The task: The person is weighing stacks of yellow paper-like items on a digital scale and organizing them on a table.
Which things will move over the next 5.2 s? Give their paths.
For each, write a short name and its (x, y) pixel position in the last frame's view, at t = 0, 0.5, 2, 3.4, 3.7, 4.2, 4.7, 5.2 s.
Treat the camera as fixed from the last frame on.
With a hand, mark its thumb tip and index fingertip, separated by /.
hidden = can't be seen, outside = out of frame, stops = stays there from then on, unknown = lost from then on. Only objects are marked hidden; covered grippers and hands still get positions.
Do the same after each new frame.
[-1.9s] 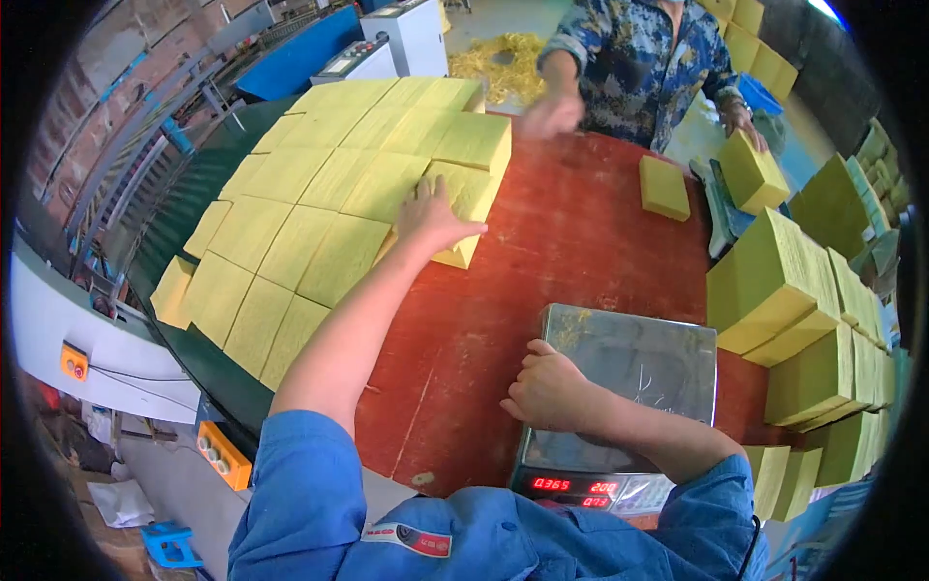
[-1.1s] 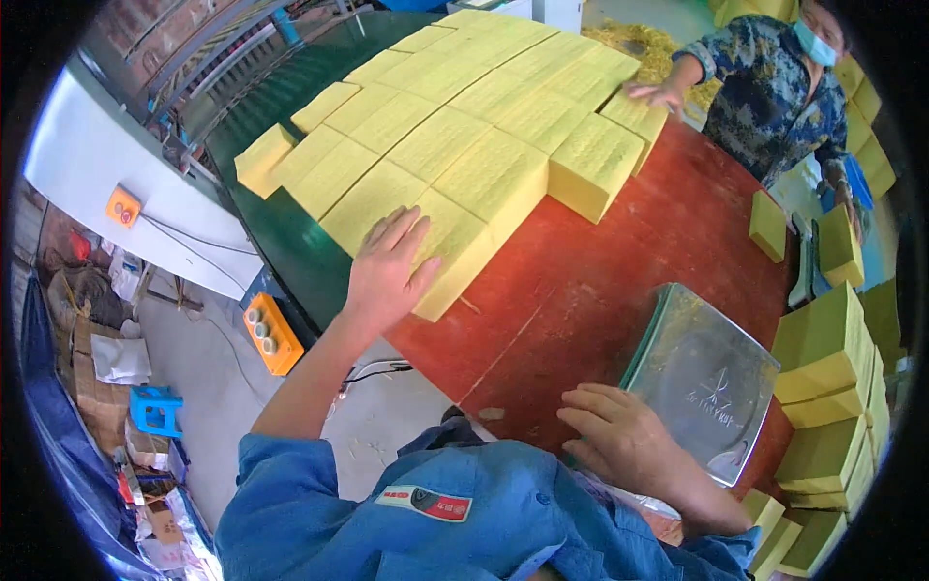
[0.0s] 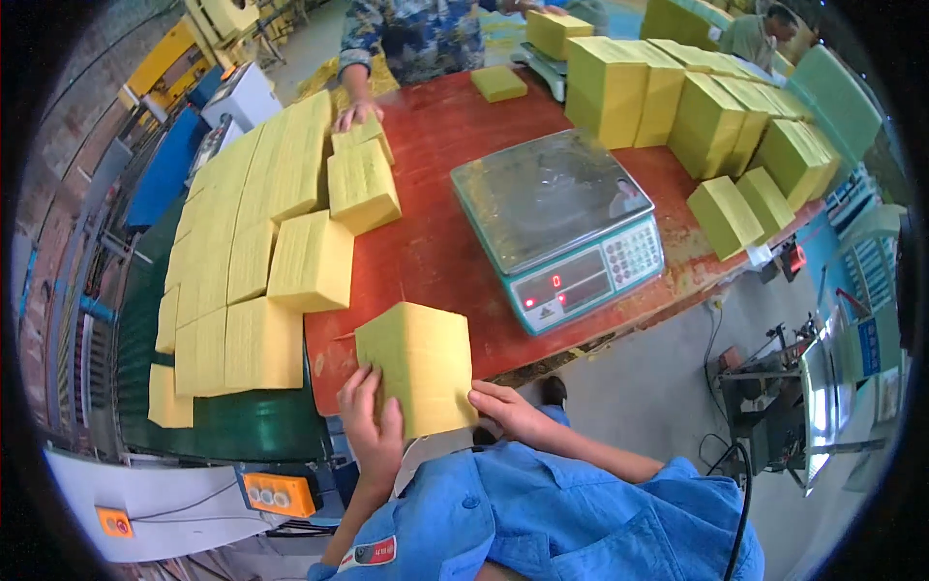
yellow paper stack: (417, 369) (567, 136) (598, 178) (598, 178) (598, 178) (598, 178) (573, 193) (550, 170)
yellow paper stack: (311, 261) (311, 261) (416, 354) (504, 207) (558, 106) (566, 113) (558, 108) (546, 104)
left hand: (401, 404)/(381, 374) (526, 208)/(544, 196) (373, 374)/(335, 340) (473, 264)/(455, 216) (535, 55)/(535, 80) (533, 71)/(529, 92) (516, 139)/(524, 133) (447, 202)/(460, 187)
right hand: (471, 394)/(452, 395) (609, 168)/(599, 131) (422, 345)/(411, 307) (605, 214)/(577, 196) (616, 104)/(595, 111) (609, 122)/(589, 128) (604, 136)/(577, 135) (635, 147)/(606, 141)

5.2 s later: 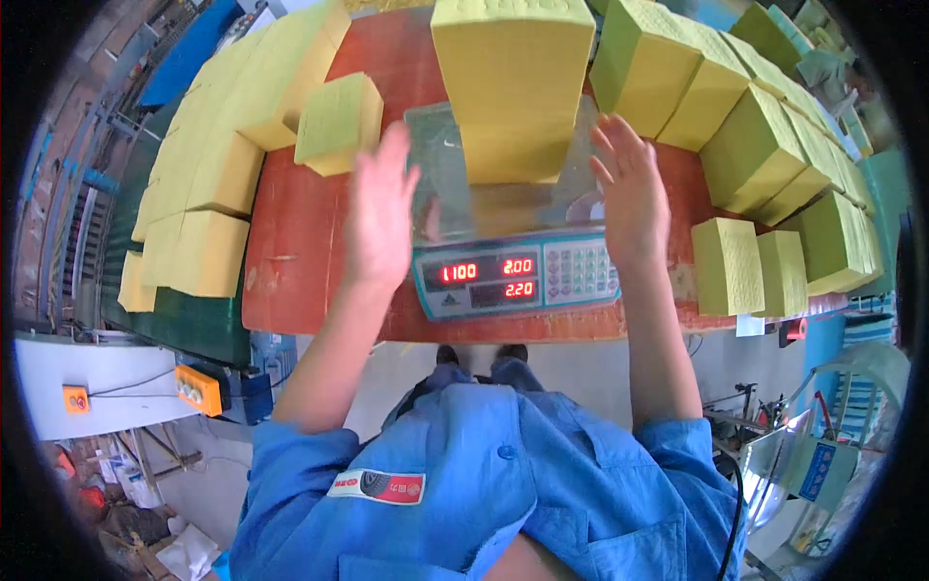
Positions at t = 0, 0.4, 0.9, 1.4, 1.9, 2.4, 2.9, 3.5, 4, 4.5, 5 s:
thin bunch of embossed yellow sheets: hidden hidden hidden hidden (766, 271) (762, 271) (756, 265) (732, 304) (682, 126) outside outside
left hand: (348, 157)/(397, 132) (317, 297)/(386, 262) (349, 289)/(424, 266) (358, 263)/(417, 246) (642, 306)/(655, 299) (735, 313)/(745, 301) (735, 302)/(737, 297) (703, 308)/(701, 296) (610, 113)/(599, 149) outside outside
right hand: (642, 145)/(612, 122) (651, 304)/(619, 276) (641, 316)/(617, 289) (605, 314)/(587, 295) (663, 339)/(650, 321) (753, 326)/(762, 315) (758, 317)/(768, 306) (732, 338)/(728, 323) (733, 217)/(737, 184) outside (588, 0)/outside

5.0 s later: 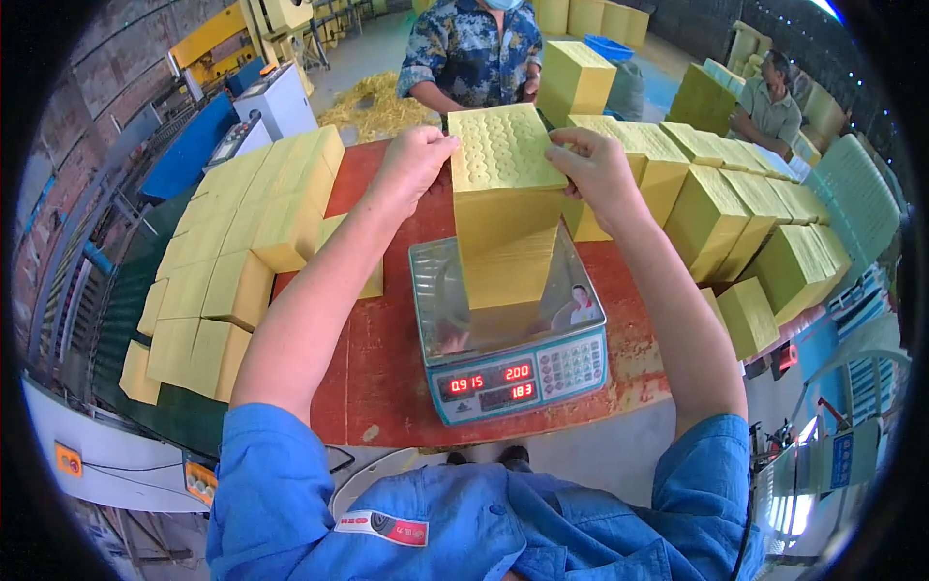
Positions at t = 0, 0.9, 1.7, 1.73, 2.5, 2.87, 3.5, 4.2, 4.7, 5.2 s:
yellow paper stack: (507, 272) (507, 272) (507, 272) (507, 272) (501, 299) (521, 305) (548, 315) (639, 280) (632, 293) (623, 277)
yellow paper stack: (507, 200) (507, 200) (507, 200) (507, 200) (499, 211) (503, 222) (535, 237) (632, 210) (645, 235) (651, 232)
thin bunch of embossed yellow sheets: (504, 147) (504, 155) hidden hidden (493, 177) (500, 193) (526, 204) (635, 190) (652, 223) (661, 214)
left hand: (459, 139)/(452, 156) (376, 198)/(385, 207) (389, 238)/(399, 240) (388, 236)/(398, 238) (475, 168)/(488, 178) (487, 184)/(502, 202) (520, 194)/(536, 211) (643, 187)/(642, 200) (642, 217)/(646, 233) (592, 251)/(560, 219)
right hand: (549, 153)/(550, 143) (610, 214)/(596, 199) (617, 274)/(600, 259) (619, 274)/(603, 259) (549, 235)/(546, 218) (572, 331)/(555, 331) (589, 332)/(575, 331) (665, 274)/(646, 272) (667, 297)/(650, 292) (670, 319)/(672, 294)

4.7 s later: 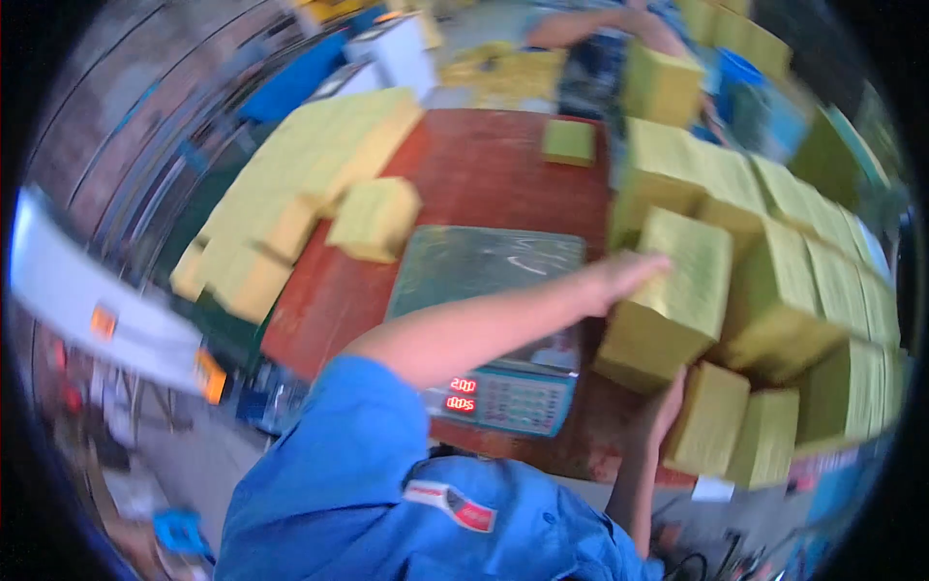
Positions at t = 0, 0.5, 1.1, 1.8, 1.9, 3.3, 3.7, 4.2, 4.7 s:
yellow paper stack: (374, 219) (374, 219) (379, 222) (328, 357) (327, 362) (488, 264) (441, 279) (461, 277) (461, 277)
yellow paper stack: (327, 177) (327, 177) (327, 177) (327, 177) (327, 177) (327, 177) (327, 177) (333, 189) (374, 230)
left hand: (668, 261)/(674, 281) (557, 290)/(546, 239) (365, 253)/(372, 218) (303, 347)/(311, 335) (302, 356)/(310, 343) (424, 302)/(463, 304) (307, 288)/(333, 293) (341, 188)/(326, 177) (351, 258)/(350, 216)
right hand: (681, 366)/(667, 351) (631, 407)/(656, 375) (389, 173)/(405, 163) (335, 314)/(351, 317) (332, 324)/(349, 327) (460, 259)/(460, 237) (364, 284)/(361, 259) (331, 168)/(332, 150) (376, 205)/(383, 203)

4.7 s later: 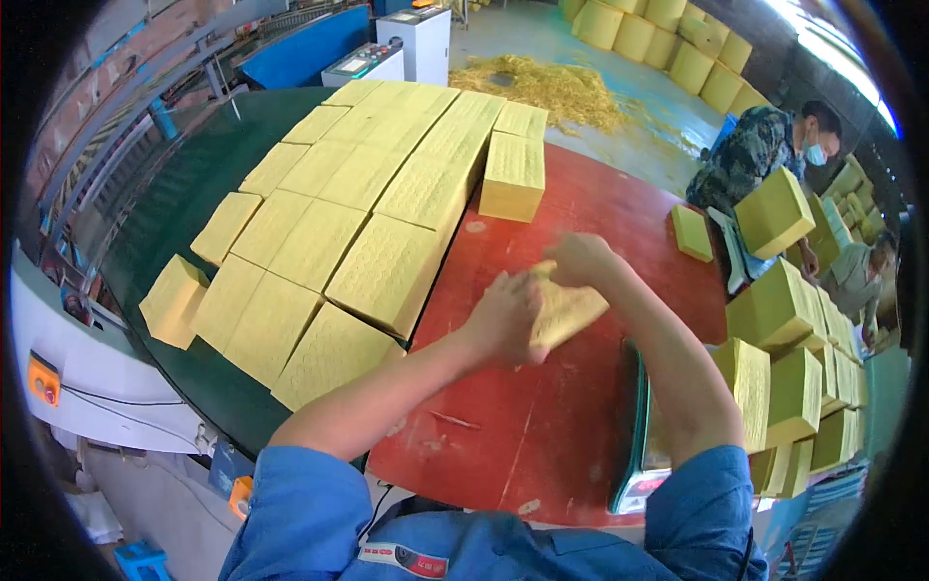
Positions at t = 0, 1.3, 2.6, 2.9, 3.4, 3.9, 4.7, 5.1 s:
yellow paper stack: (740, 395) (740, 395) (740, 395) (740, 395) (740, 395) (691, 419) (703, 416) (703, 416)
yellow paper stack: (562, 308) (488, 492) (776, 372) (775, 375) (751, 358) (747, 348) (764, 375) (764, 375)
left hand: (536, 344)/(532, 283) (446, 518)/(455, 496) (790, 367)/(751, 353) (789, 368)/(751, 356) (751, 349)/(721, 342) (723, 353)/(715, 336) (695, 505)/(706, 492) (683, 494)/(693, 482)
right hand: (557, 272)/(555, 267) (546, 508)/(542, 477) (773, 381)/(758, 366) (771, 382)/(756, 369) (773, 386)/(755, 364) (764, 361)/(740, 337) (774, 491)/(759, 467) (768, 489)/(750, 473)

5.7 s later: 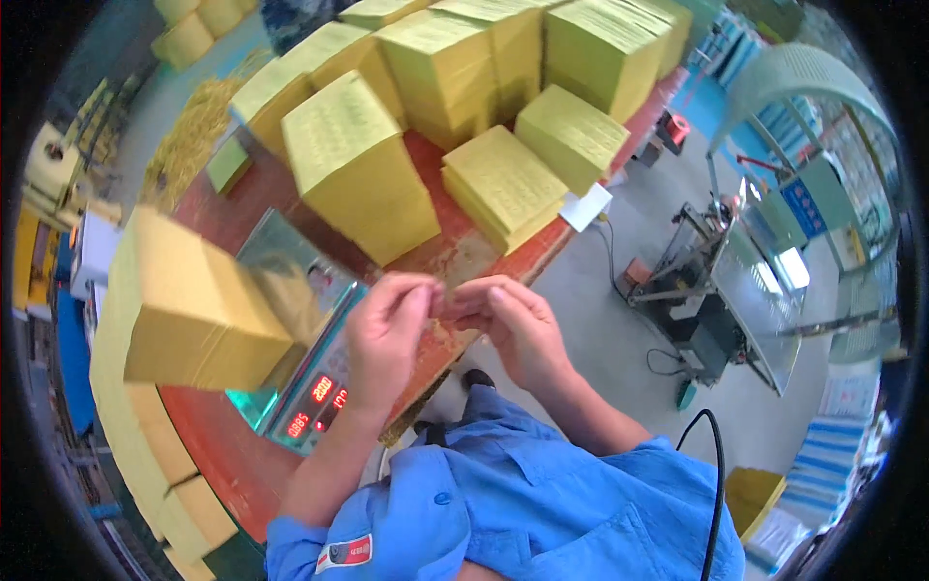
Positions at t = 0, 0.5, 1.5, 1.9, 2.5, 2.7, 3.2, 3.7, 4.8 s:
thin bunch of embossed yellow sheets: (507, 176) (517, 169) (401, 303) (76, 295) (121, 292) (124, 290) (106, 324) stops
left hand: (421, 293)/(435, 290) (513, 227)/(512, 200) (363, 355)/(385, 337) (63, 310)/(78, 312) (115, 301)/(126, 313) (119, 297)/(130, 310) (105, 357)/(121, 359) (163, 499)/(176, 493) (136, 426)/(132, 414)
right hand: (493, 292)/(462, 291) (601, 222)/(585, 217) (513, 302)/(492, 278) (116, 241)/(119, 192) (147, 249)/(153, 210) (155, 242)/(154, 207) (153, 248)/(156, 229) (250, 331)/(227, 309) (273, 339)/(252, 323)

